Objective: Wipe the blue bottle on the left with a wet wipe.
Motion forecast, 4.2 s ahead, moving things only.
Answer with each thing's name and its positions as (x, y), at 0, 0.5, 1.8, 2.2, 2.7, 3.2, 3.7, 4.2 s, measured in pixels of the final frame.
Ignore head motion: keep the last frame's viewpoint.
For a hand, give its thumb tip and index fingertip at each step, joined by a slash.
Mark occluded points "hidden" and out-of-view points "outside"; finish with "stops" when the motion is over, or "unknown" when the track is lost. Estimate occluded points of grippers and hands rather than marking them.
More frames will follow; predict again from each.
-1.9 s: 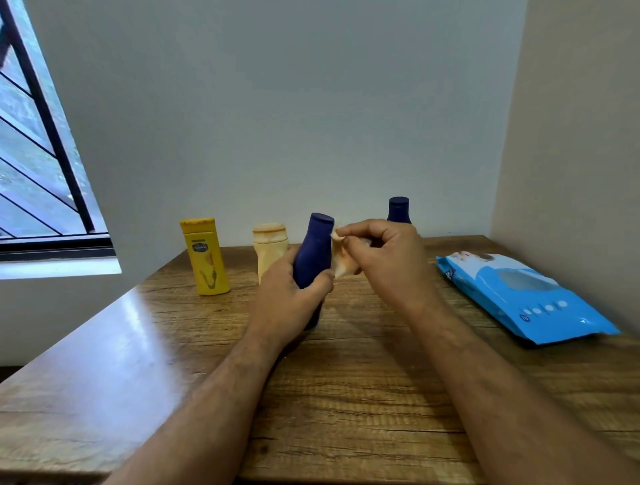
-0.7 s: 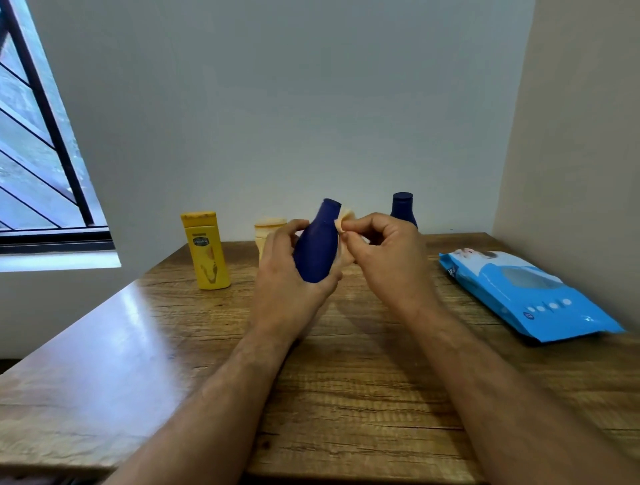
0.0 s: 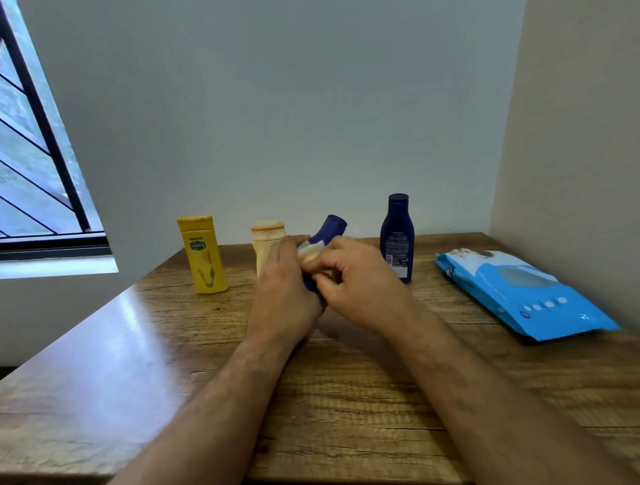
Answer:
plain dark blue bottle: (318, 254) (315, 255) (313, 273) (330, 284) (326, 270) (291, 239) (282, 239) (288, 239)
stained wet wipe: (311, 252) (324, 235) (321, 254) (359, 224) (361, 232) (359, 250) (353, 246) (354, 245)
left hand: (327, 278)/(310, 241) (307, 243)/(314, 238) (316, 266)/(311, 243) (364, 277)/(332, 247) (350, 289)/(336, 238) (284, 232)/(273, 220) (260, 237)/(270, 228) (297, 237)/(265, 217)
right hand: (311, 271)/(298, 262) (332, 246)/(322, 237) (331, 267)/(322, 263) (369, 220)/(361, 212) (371, 222)/(361, 215) (368, 244)/(358, 233) (361, 243)/(350, 236) (361, 241)/(352, 231)

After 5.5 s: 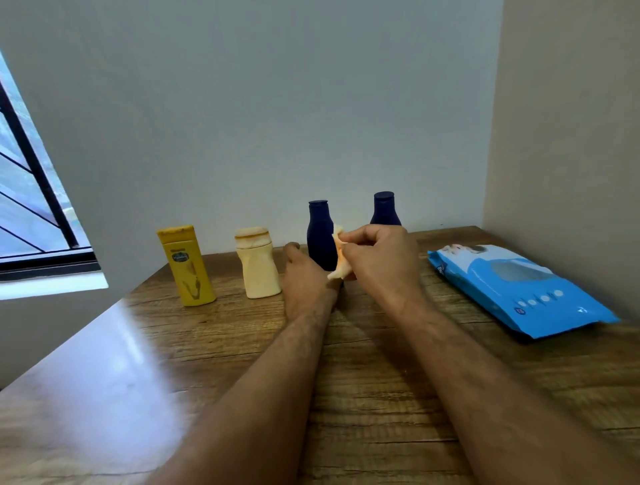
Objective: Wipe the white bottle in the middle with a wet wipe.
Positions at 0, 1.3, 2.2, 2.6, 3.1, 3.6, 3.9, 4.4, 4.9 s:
plain dark blue bottle: (322, 242) (276, 229) stops
cream white bottle: (258, 263) (225, 255) (216, 260) (214, 259) (216, 257) (215, 257) (217, 267) (230, 258) (221, 245)
stained wet wipe: (341, 254) (290, 227) (261, 238) (267, 244) (296, 229) (260, 274) (273, 243) (272, 254) (261, 266)
left hand: (336, 267)/(296, 244) (280, 255)/(257, 248) (287, 284)/(277, 256) (288, 287)/(280, 256) (297, 272)/(275, 251) (228, 246)/(268, 243) (253, 246)/(290, 247) (258, 246)/(297, 249) (255, 242)/(292, 246)
right hand: (346, 246)/(341, 232) (301, 225)/(290, 211) (276, 247)/(262, 240) (287, 245)/(270, 241) (306, 217)/(296, 205) (266, 282)/(250, 274) (277, 250)/(270, 238) (276, 261)/(266, 251) (263, 275)/(252, 265)

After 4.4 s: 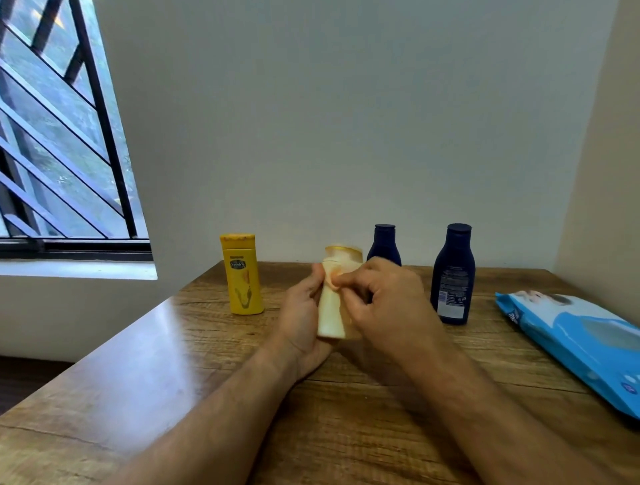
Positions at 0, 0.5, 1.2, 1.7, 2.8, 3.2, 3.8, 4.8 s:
cream white bottle: (337, 292) (332, 286) (334, 288) (333, 287) (337, 296) (336, 297) (336, 290) (314, 278)
stained wet wipe: (336, 277) (324, 288) (348, 257) (342, 261) (349, 261) (343, 256) (349, 261) (316, 306)
left hand: (318, 265)/(358, 273) (315, 261)/(352, 269) (310, 256)/(346, 263) (318, 258)/(341, 266) (337, 258)/(363, 276) (335, 262)/(343, 259) (326, 266)/(355, 271) (297, 255)/(330, 265)
right hand: (339, 285)/(329, 272) (325, 298)/(314, 285) (351, 267)/(344, 254) (348, 271)/(340, 260) (353, 264)/(346, 253) (348, 269)/(341, 254) (349, 271)/(342, 257) (321, 311)/(306, 303)

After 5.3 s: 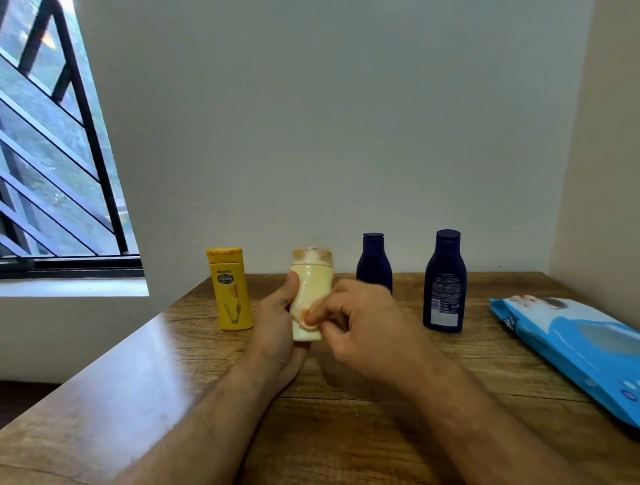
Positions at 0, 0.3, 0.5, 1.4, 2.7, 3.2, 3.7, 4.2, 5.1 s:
cream white bottle: (312, 294) (335, 310) (318, 297) (328, 312) (331, 310) (324, 316) stops
stained wet wipe: (306, 316) (353, 252) (323, 285) (334, 273) (335, 275) (335, 271) (349, 262) (333, 267) (341, 268)
left hand: (296, 271)/(325, 279) (316, 278)/(341, 286) (298, 274)/(325, 279) (315, 277)/(338, 281) (319, 274)/(345, 287) (321, 276)/(352, 293) (337, 294)/(356, 286) (334, 296)/(353, 276) (328, 286)/(340, 293)
right hand: (316, 318)/(301, 313) (357, 264)/(349, 246) (329, 295)/(316, 284) (340, 285)/(329, 278) (339, 284)/(330, 276) (344, 279)/(336, 275) (352, 269)/(344, 262) (341, 276)/(334, 269) (345, 273)/(336, 264)

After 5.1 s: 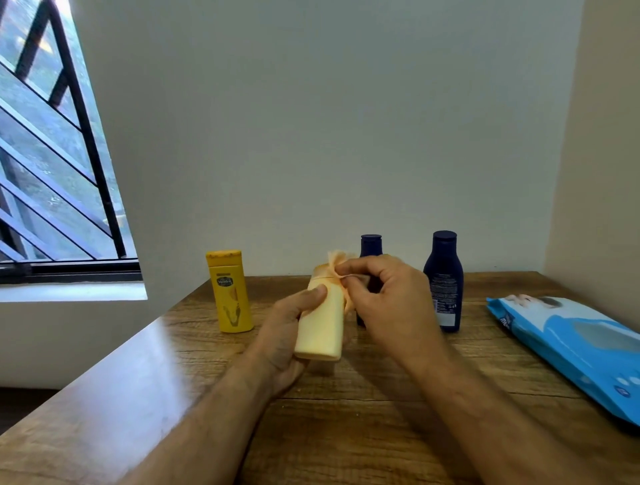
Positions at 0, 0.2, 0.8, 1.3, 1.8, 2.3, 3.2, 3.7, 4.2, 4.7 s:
cream white bottle: (323, 314) (301, 298) (309, 295) (323, 291) (316, 296) (304, 301) (298, 300) (301, 299) (293, 304) (313, 292)
stained wet wipe: (340, 270) (311, 300) (321, 287) (352, 269) (349, 284) (321, 279) (306, 293) (318, 282) (324, 289) (331, 283)
left hand: (326, 288)/(339, 294) (297, 283)/(297, 267) (297, 298)/(316, 261) (299, 319)/(343, 269) (346, 309)/(339, 269) (319, 310)/(321, 283) (326, 307)/(321, 289) (324, 305)/(321, 282) (304, 302)/(308, 279) (308, 277)/(316, 266)
right hand: (343, 275)/(335, 266) (316, 310)/(302, 304) (324, 293)/(314, 285) (355, 273)/(350, 258) (344, 284)/(337, 276) (324, 288)/(314, 277) (311, 315)/(297, 301) (318, 302)/(307, 289) (320, 301)/(313, 290) (334, 286)/(325, 277)

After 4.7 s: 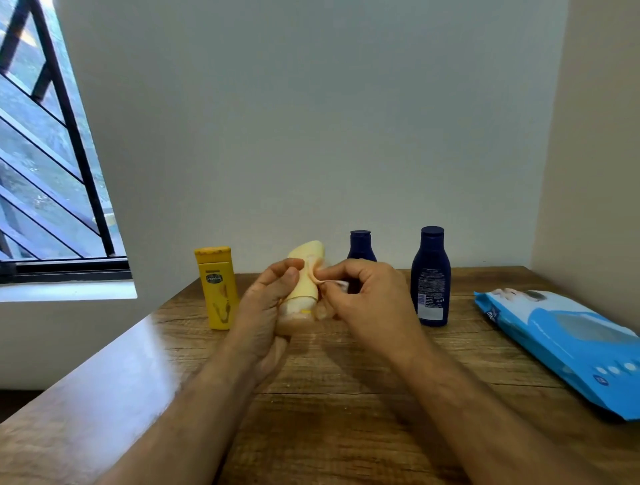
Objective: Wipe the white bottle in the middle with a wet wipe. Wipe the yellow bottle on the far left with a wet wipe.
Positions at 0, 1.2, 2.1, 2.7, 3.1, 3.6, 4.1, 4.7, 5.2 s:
cream white bottle: (301, 287) (287, 294) (296, 295) (286, 292) (288, 287) (285, 288) (285, 288) (285, 288) hidden
yellow lotion bottle: (217, 288) (217, 288) (217, 288) (217, 288) (217, 288) (217, 288) (214, 285) (228, 279) (289, 296)
stained wet wipe: (319, 278) (286, 289) (321, 281) (315, 285) (312, 289) (322, 290) (319, 304) (311, 297) (329, 270)
left hand: (297, 272)/(304, 261) (301, 300)/(306, 283) (315, 286)/(292, 272) (315, 305)/(278, 297) (319, 295)/(282, 297) (309, 311)/(259, 292) (260, 312)/(235, 286) (255, 274)/(216, 263) (331, 299)/(308, 275)
right hand: (322, 280)/(314, 272) (291, 309)/(274, 296) (325, 285)/(314, 277) (324, 290)/(311, 281) (320, 293)/(309, 285) (332, 282)/(326, 275) (328, 299)/(322, 295) (321, 289)/(316, 281) (340, 266)/(335, 247)

